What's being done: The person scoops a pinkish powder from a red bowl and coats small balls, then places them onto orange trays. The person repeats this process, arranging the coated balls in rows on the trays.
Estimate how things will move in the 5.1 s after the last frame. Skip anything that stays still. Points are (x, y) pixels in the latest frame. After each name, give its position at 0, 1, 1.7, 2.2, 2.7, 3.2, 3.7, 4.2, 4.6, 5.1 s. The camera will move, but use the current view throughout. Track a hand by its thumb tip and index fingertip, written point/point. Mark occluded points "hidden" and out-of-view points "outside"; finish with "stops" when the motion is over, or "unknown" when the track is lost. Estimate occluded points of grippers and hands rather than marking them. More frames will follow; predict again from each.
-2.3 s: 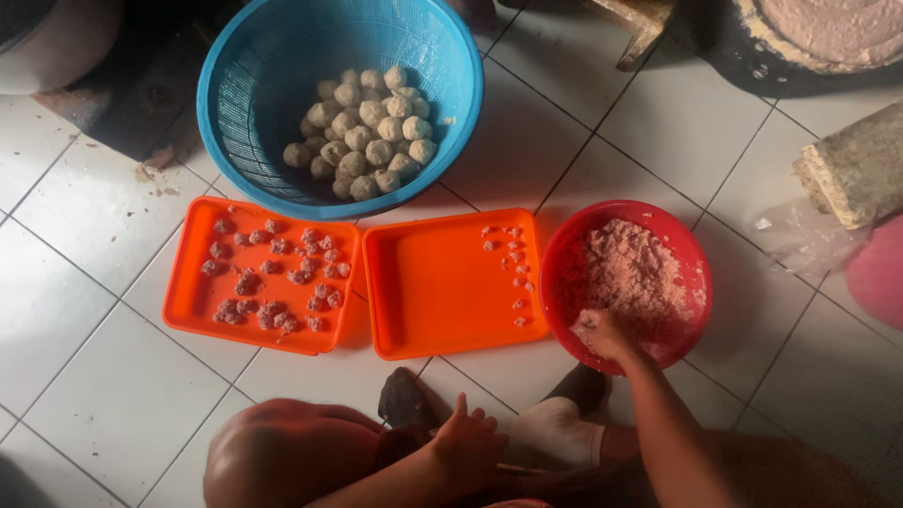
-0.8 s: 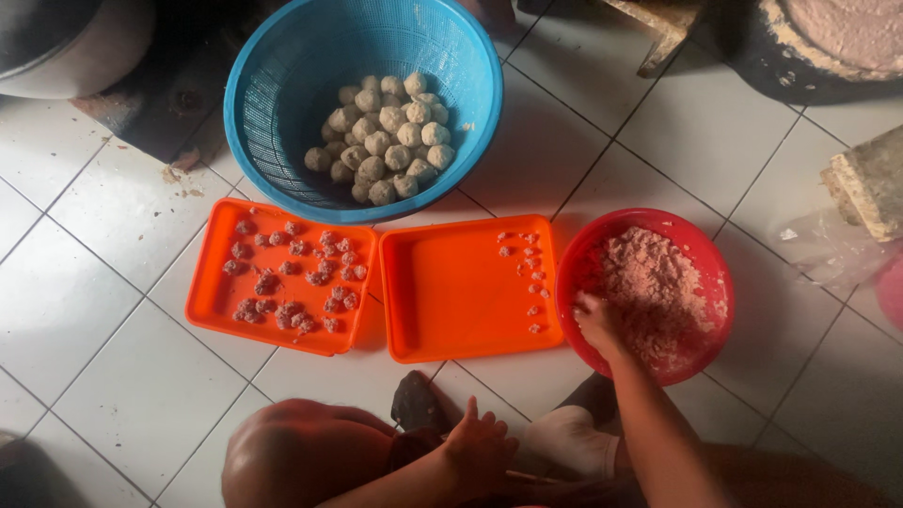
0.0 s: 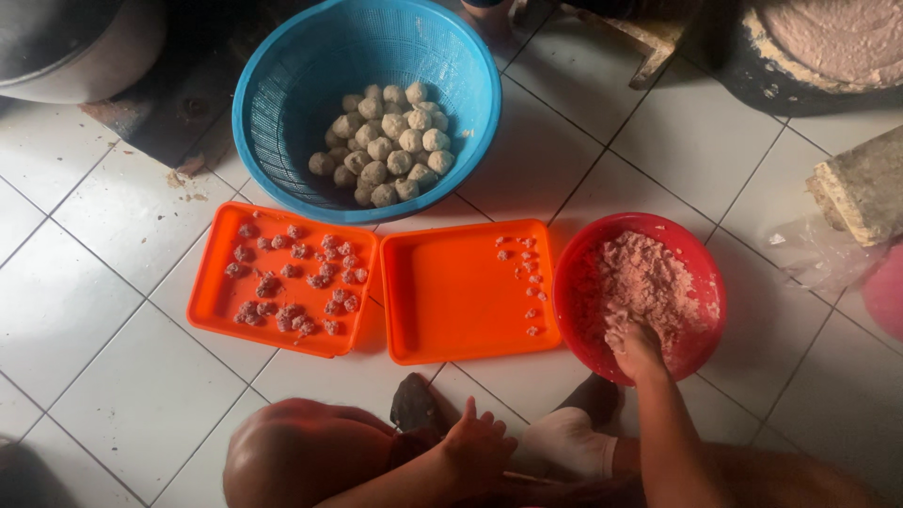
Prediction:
small pink mixture lump: hidden hidden hidden hidden (695, 315) (574, 321) (565, 269) (528, 249) stops
left hand: (504, 478)/(503, 445) (722, 217)/(806, 235) (713, 506)/(704, 419) (668, 496)/(655, 419) (612, 494)/(608, 424) (601, 497)/(599, 427) (608, 479)/(601, 410) (594, 450)/(592, 390) (591, 454)/(588, 396) (571, 436)/(569, 388)
right hand: (616, 306)/(607, 310) (745, 282)/(730, 281) (787, 272)/(767, 267) (760, 279)/(748, 275) (738, 279)/(732, 303) (610, 304)/(593, 312) (581, 251)/(584, 250) (639, 217)/(627, 222) (693, 304)/(712, 293) (667, 230)/(674, 214)

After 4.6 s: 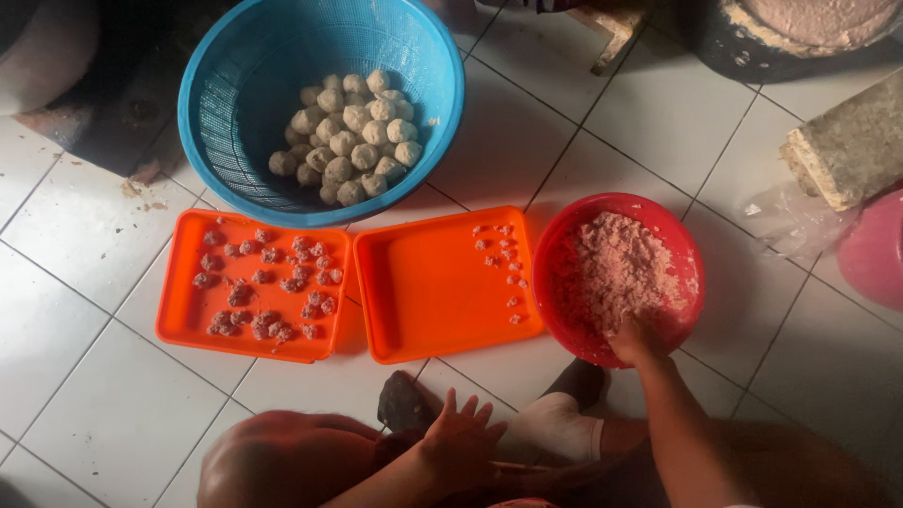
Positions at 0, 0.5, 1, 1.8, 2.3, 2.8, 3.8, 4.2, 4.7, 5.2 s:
small pink mixture lump: hidden hidden hidden (562, 299) (542, 295) (471, 282) (482, 280) stops
left hand: (499, 477)/(503, 423) (490, 458)/(492, 412) (469, 415)/(471, 374) (448, 454)/(455, 409) (446, 456)/(453, 410) (443, 458)/(452, 410) (456, 469)/(463, 420) (456, 474)/(466, 424) stops
right hand: (607, 322)/(625, 310) (581, 256)/(588, 240) (555, 237)/(556, 227) (549, 301)/(556, 292) (532, 290)/(529, 314) (451, 304)/(453, 287) (532, 327)/(533, 322) (534, 329)/(534, 325) (537, 329)/(540, 323) (536, 342)/(540, 340)

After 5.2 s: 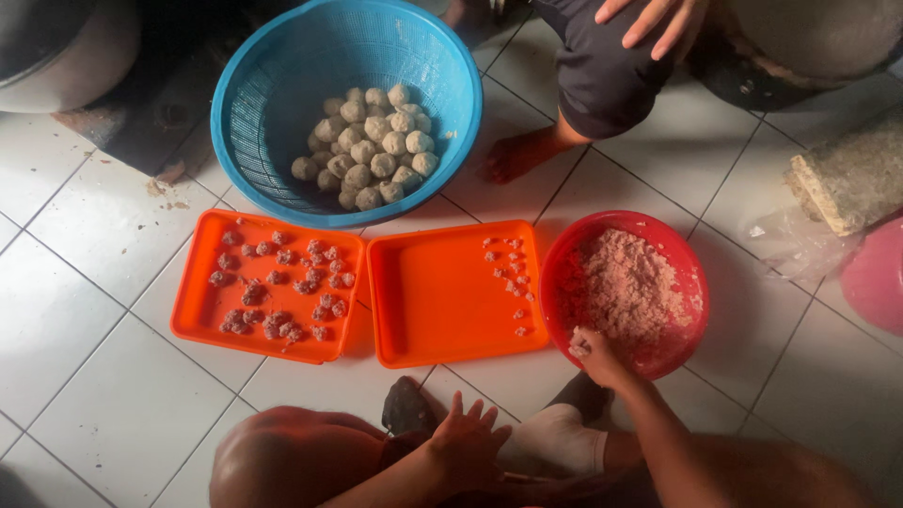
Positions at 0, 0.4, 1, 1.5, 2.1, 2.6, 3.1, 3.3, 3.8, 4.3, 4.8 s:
small pink mixture lump: (578, 346) (600, 326) (606, 321) (566, 324) (524, 336) (507, 334) (500, 319) (499, 319) (495, 312) (493, 309) (484, 290)
left hand: (500, 483)/(505, 427) (503, 495)/(507, 439) (505, 494)/(508, 438) (505, 487)/(507, 434) (500, 481)/(502, 428) (498, 476)/(500, 427) (495, 472)/(497, 421) (496, 465)/(497, 415) (491, 455)/(494, 407) (485, 453)/(489, 410) (480, 454)/(486, 408)
right hand: (572, 347)/(576, 345) (602, 325)/(594, 320) (608, 313)/(599, 308) (574, 318)/(567, 314) (527, 323)/(523, 323) (507, 326)/(502, 323) (496, 305)/(492, 304) (492, 304)/(494, 316) (490, 296)/(483, 301) (483, 299)/(484, 302) (527, 289)/(518, 288)

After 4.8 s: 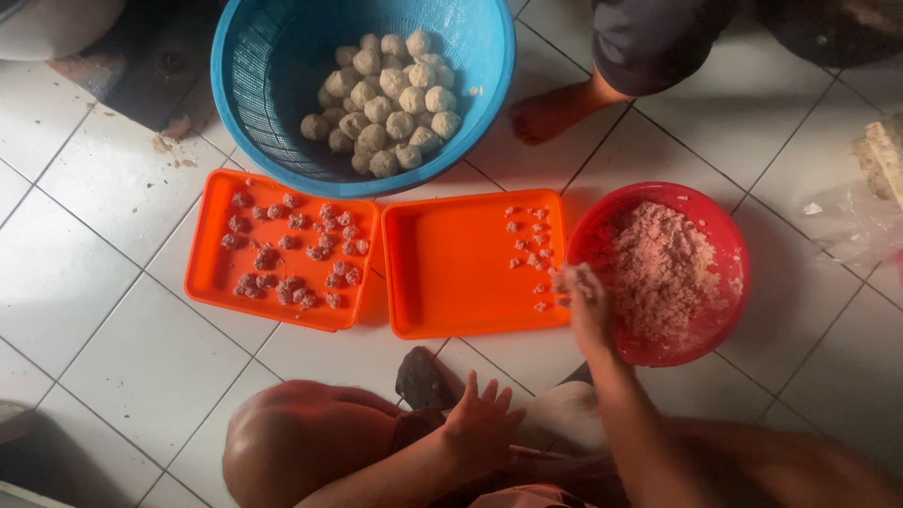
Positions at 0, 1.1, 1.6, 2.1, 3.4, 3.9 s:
small pink mixture lump: hidden hidden hidden (620, 325) (629, 294) (517, 312)
left hand: (514, 462)/(520, 410) (514, 469)/(521, 415) (515, 484)/(522, 425) (519, 490)/(527, 430) (515, 474)/(519, 419) (502, 475)/(508, 420)
right hand: (572, 276)/(561, 275) (599, 322)/(599, 321) (604, 335)/(606, 332) (624, 337)/(616, 333) (628, 296)/(620, 289) (512, 318)/(507, 312)

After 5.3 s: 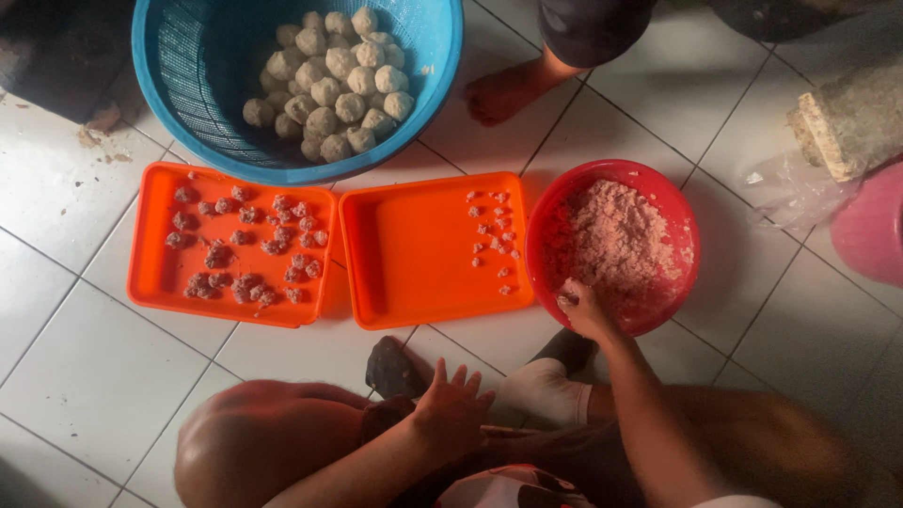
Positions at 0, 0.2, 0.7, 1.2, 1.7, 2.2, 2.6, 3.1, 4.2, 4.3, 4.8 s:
small pink mixture lump: hidden hidden hidden hidden (576, 314) (579, 321) (585, 322) (601, 302) (501, 297) (495, 295) (491, 301)
left hand: (485, 444)/(489, 391) (482, 447)/(487, 392) (479, 451)/(483, 395) (478, 451)/(483, 396) (476, 454)/(479, 400) (475, 459)/(476, 405) (474, 470)/(478, 409) (476, 465)/(478, 407) (471, 448)/(471, 395) stops
right hand: (557, 292)/(561, 280) (561, 286)/(560, 278) (560, 302)/(566, 292) (566, 311)/(571, 309) (568, 313)/(570, 317) (575, 322)/(575, 320) (579, 333)/(580, 327) (601, 311)/(592, 305) (496, 294)/(489, 295) (488, 298)/(481, 295) (480, 302)/(473, 298)

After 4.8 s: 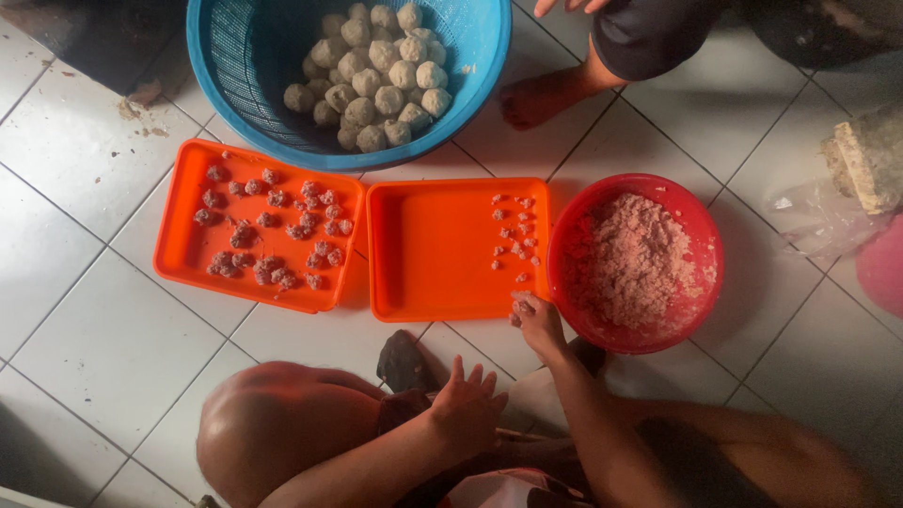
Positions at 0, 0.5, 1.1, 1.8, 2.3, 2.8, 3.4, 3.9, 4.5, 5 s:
small pink mixture lump: (519, 302) (520, 296) (514, 272) (512, 264) stops
small pink mixture lump: hidden hidden hidden hidden hidden hidden hidden (664, 282) (523, 302) (512, 285)
right hand: (515, 301)/(508, 297) (522, 286)/(515, 305) (513, 284)/(514, 268) (600, 326)/(599, 322) (597, 339)/(603, 336) (623, 308)/(620, 300) (686, 273)/(692, 271) (655, 282)/(655, 273) (523, 299)/(517, 309) (521, 294)/(512, 281)

